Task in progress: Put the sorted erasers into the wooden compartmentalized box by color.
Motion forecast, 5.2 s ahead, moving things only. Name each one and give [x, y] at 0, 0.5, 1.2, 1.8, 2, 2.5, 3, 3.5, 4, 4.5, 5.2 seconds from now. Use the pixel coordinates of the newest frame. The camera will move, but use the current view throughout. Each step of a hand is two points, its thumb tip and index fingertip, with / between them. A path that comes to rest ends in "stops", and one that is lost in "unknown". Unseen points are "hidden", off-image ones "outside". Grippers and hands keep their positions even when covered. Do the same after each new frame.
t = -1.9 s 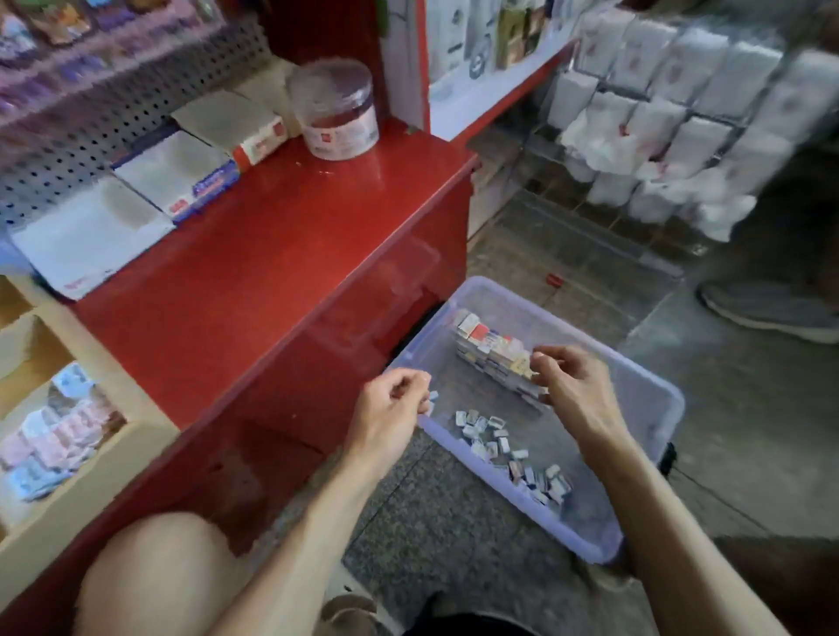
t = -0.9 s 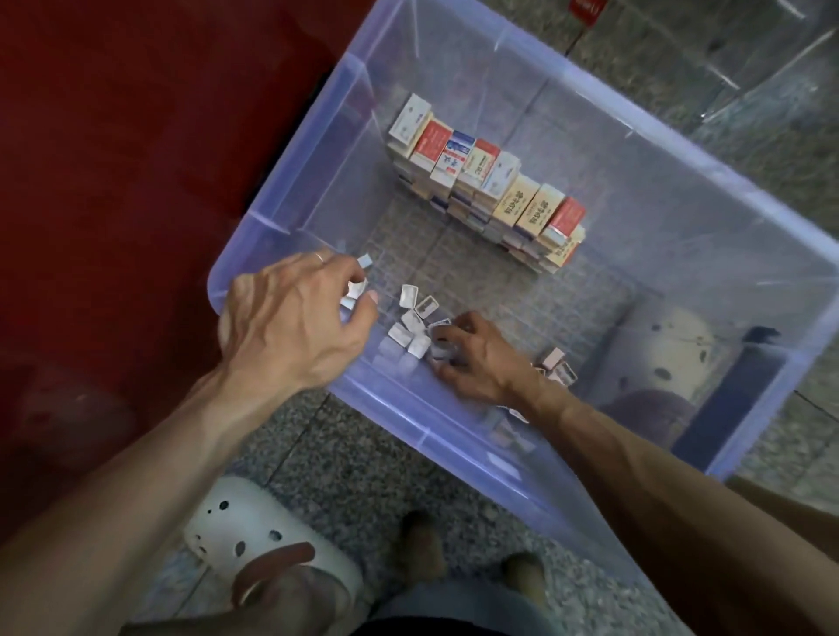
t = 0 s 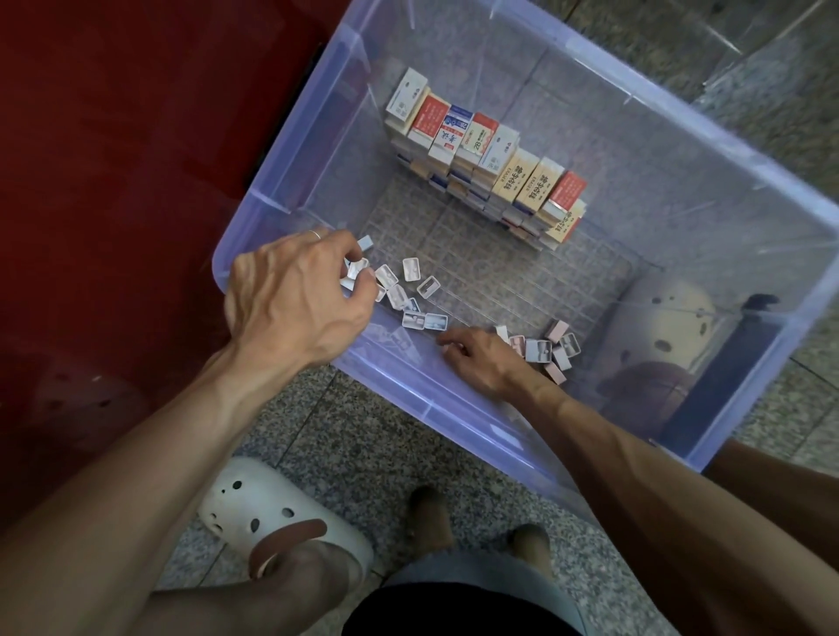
handful of erasers: [464, 336] [482, 334] [432, 301] hidden hidden hidden hidden hidden hidden hidden hidden
left hand: [372, 265]/[357, 257] [365, 261]/[355, 254] [180, 359]/[209, 357] unknown
right hand: [448, 344]/[436, 345] [466, 286]/[456, 307] [420, 181]/[389, 219] unknown

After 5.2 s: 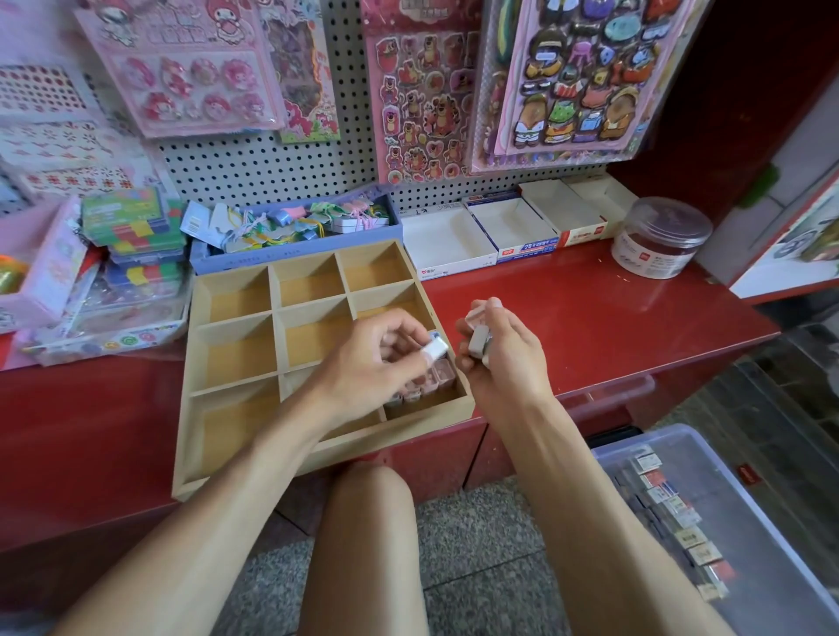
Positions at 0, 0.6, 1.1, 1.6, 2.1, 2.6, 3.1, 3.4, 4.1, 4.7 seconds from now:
handful of erasers: [478, 336] [487, 359] [486, 365] [482, 372] [466, 371] [459, 366] [488, 365] [482, 370] [518, 373] [534, 402]
white eraser: [434, 349] [394, 331] [399, 350] [402, 353] [401, 353] [401, 352] [400, 352] [400, 352] hidden hidden
pink eraser: hidden [477, 333] [474, 339] [468, 345] [444, 344] [419, 334] [383, 355] [382, 356] hidden hidden
blue eraser: hidden hidden hidden hidden hidden hidden [478, 355] [468, 355] [437, 349] [441, 362]
left hand: [430, 354]/[429, 351] [390, 323]/[405, 321] [403, 337]/[405, 341] [405, 338]/[403, 343] [446, 348]/[452, 330] [423, 357]/[427, 328] [388, 368]/[387, 350] [395, 367]/[389, 341] [445, 366]/[443, 342] [460, 372]/[448, 341]
right hand: [484, 301]/[466, 314] [482, 320]/[467, 339] [479, 319]/[476, 346] [471, 323]/[467, 352] [447, 315]/[441, 350] [443, 316]/[433, 347] [480, 354]/[459, 345] [463, 356]/[454, 348] [504, 356]/[492, 342] [523, 376]/[508, 370]

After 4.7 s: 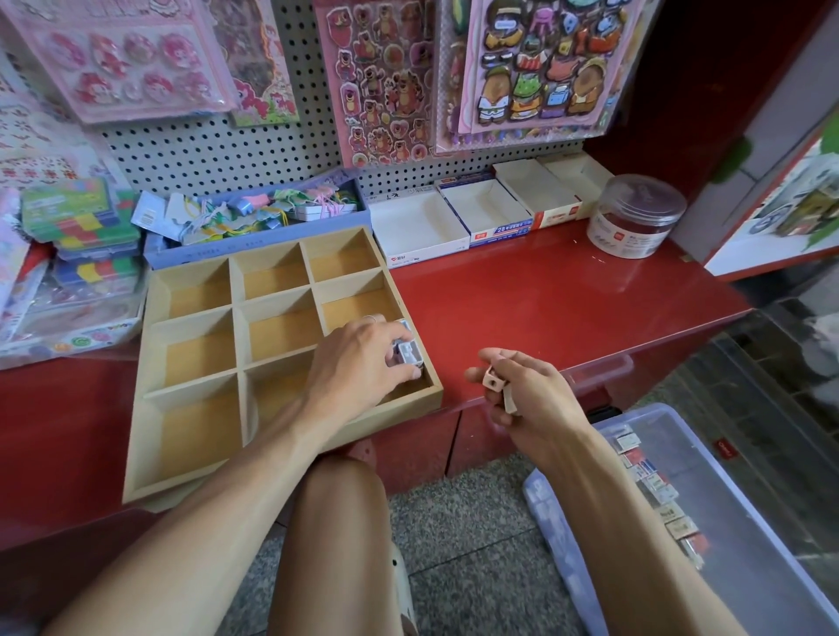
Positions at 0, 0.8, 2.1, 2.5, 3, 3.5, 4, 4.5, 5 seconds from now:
pink eraser: [494, 379] [442, 369] [393, 358] [393, 359] [393, 360] [393, 361] hidden hidden hidden
white eraser: hidden hidden [471, 371] [435, 363] [416, 358] [374, 365] [379, 360] hidden hidden
left hand: [427, 362]/[415, 330] [449, 397]/[449, 364] [415, 365]/[403, 337] [443, 382]/[443, 357] [425, 374]/[433, 351] [378, 372]/[373, 374] [402, 360]/[400, 344] [597, 481]/[615, 492] [638, 493]/[626, 498]
right hand: [492, 363]/[476, 358] [438, 350]/[443, 352] [464, 365]/[470, 361] [432, 342]/[439, 353] [428, 353]/[409, 360] [532, 379]/[518, 382] [580, 399]/[561, 398] [756, 531]/[739, 526] [726, 610]/[720, 622]

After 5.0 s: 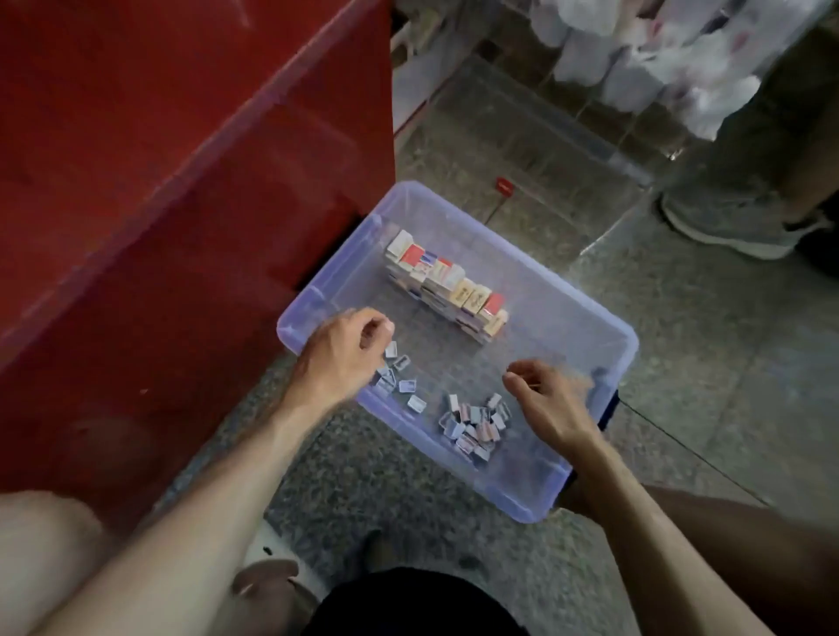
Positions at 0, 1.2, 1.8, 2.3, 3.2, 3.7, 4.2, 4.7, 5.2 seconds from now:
handful of erasers: hidden [461, 418] [439, 410] [454, 406] [351, 435] outside outside outside outside
blue eraser: hidden hidden hidden hidden [284, 363] outside outside outside hidden
pink eraser: hidden hidden hidden hidden [364, 476] outside outside outside outside
left hand: [389, 323]/[387, 332] [389, 323]/[374, 314] [388, 323]/[373, 313] [389, 326]/[382, 320] [253, 368]/[274, 369] unknown
right hand: [508, 379]/[510, 387] [445, 433]/[449, 419] [419, 413]/[421, 411] [431, 372]/[429, 372] [286, 362]/[274, 367] outside outside outside unknown

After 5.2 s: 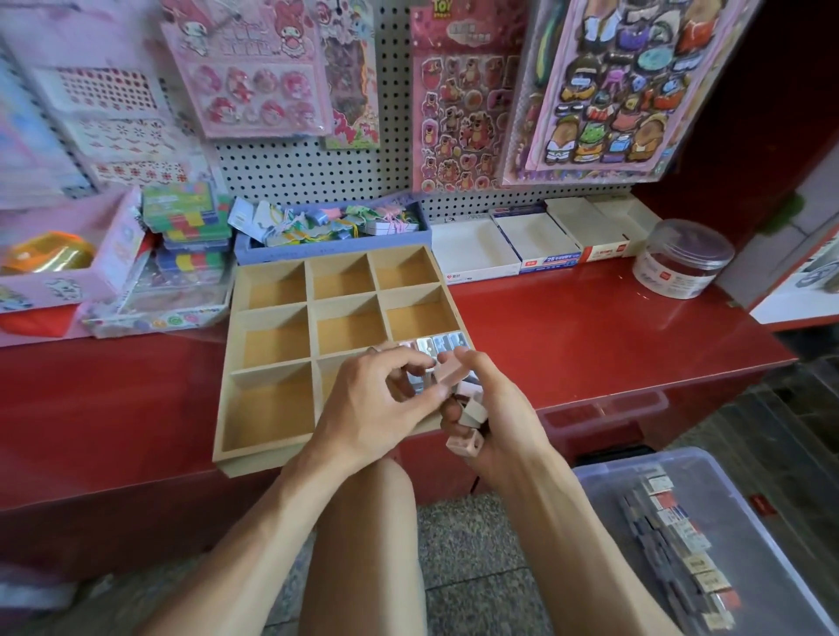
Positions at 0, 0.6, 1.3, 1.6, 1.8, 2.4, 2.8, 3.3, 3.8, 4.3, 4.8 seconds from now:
handful of erasers: [469, 416] [398, 394] [468, 394] [467, 396] [455, 398] [458, 385] [460, 386] [464, 378] [458, 363] [470, 378] [462, 382]
pale eraser: [450, 371] [365, 360] [377, 379] [384, 369] stops
pink eraser: hidden hidden [445, 355] [442, 360] [428, 361] [366, 382] [362, 385] [368, 370] stops
pink eraser: [464, 443] [468, 433] [473, 421] [473, 423] [460, 422] [461, 412] [462, 413] [457, 407] [426, 394] [350, 379] [351, 375]
left hand: [447, 385]/[440, 369] [362, 373]/[364, 355] [381, 382]/[376, 364] [385, 374]/[385, 359] [399, 351]/[397, 346] [376, 369]/[358, 379] [372, 373]/[364, 373] [380, 355]/[372, 357] [437, 408]/[425, 382] [352, 377]/[346, 385] [354, 376]/[349, 380]
right hand: [449, 352]/[435, 367] [373, 323]/[370, 365] [448, 323]/[441, 362] [447, 327]/[438, 365] [430, 328]/[420, 366] [438, 323]/[430, 346] [443, 323]/[432, 346] [463, 322]/[446, 337] [457, 310]/[447, 321] [464, 327]/[453, 335] [461, 331]/[449, 342]

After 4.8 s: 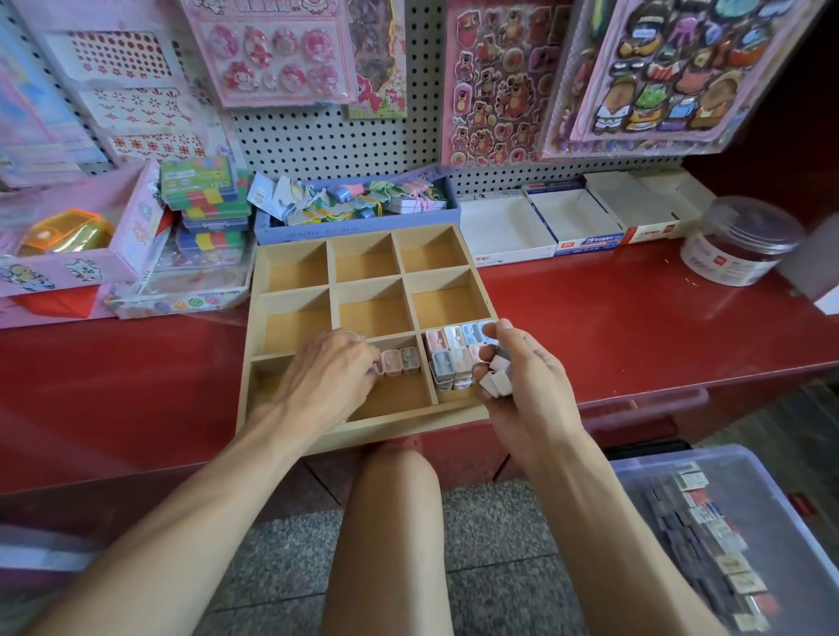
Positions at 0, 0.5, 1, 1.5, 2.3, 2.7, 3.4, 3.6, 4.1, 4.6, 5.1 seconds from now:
handful of erasers: [497, 378] [479, 360] [477, 390] [452, 373] [471, 397] [483, 401] [495, 407] [484, 415] [513, 419] [527, 437] [505, 435]
white eraser: [494, 384] [473, 374] [452, 360] [414, 364] [356, 377] [356, 373] hidden hidden hidden hidden hidden
blue eraser: hidden hidden hidden [456, 365] [460, 376] [464, 384] [440, 375] [436, 370] [396, 368] [408, 381] hidden
pink eraser: hidden hidden hidden hidden hidden hidden [492, 388] [487, 388] [498, 380] [495, 374] [448, 389]
left hand: [379, 365]/[374, 370] [470, 388]/[472, 375] [447, 376]/[457, 348] [422, 384]/[423, 350] [363, 386]/[366, 367] [365, 374]/[368, 356] [433, 386]/[449, 370] [427, 368]/[427, 341] [400, 380]/[409, 356] [410, 384]/[415, 368] [436, 395]/[462, 348]
right hand: [496, 322]/[484, 334] [483, 324]/[457, 335] [473, 327]/[454, 348] [418, 347]/[429, 385] [464, 342]/[449, 377] [459, 353]/[448, 380] [444, 377]/[440, 375] [446, 364]/[446, 390] [495, 362]/[479, 355] [489, 363]/[487, 386] [456, 380]/[449, 401]

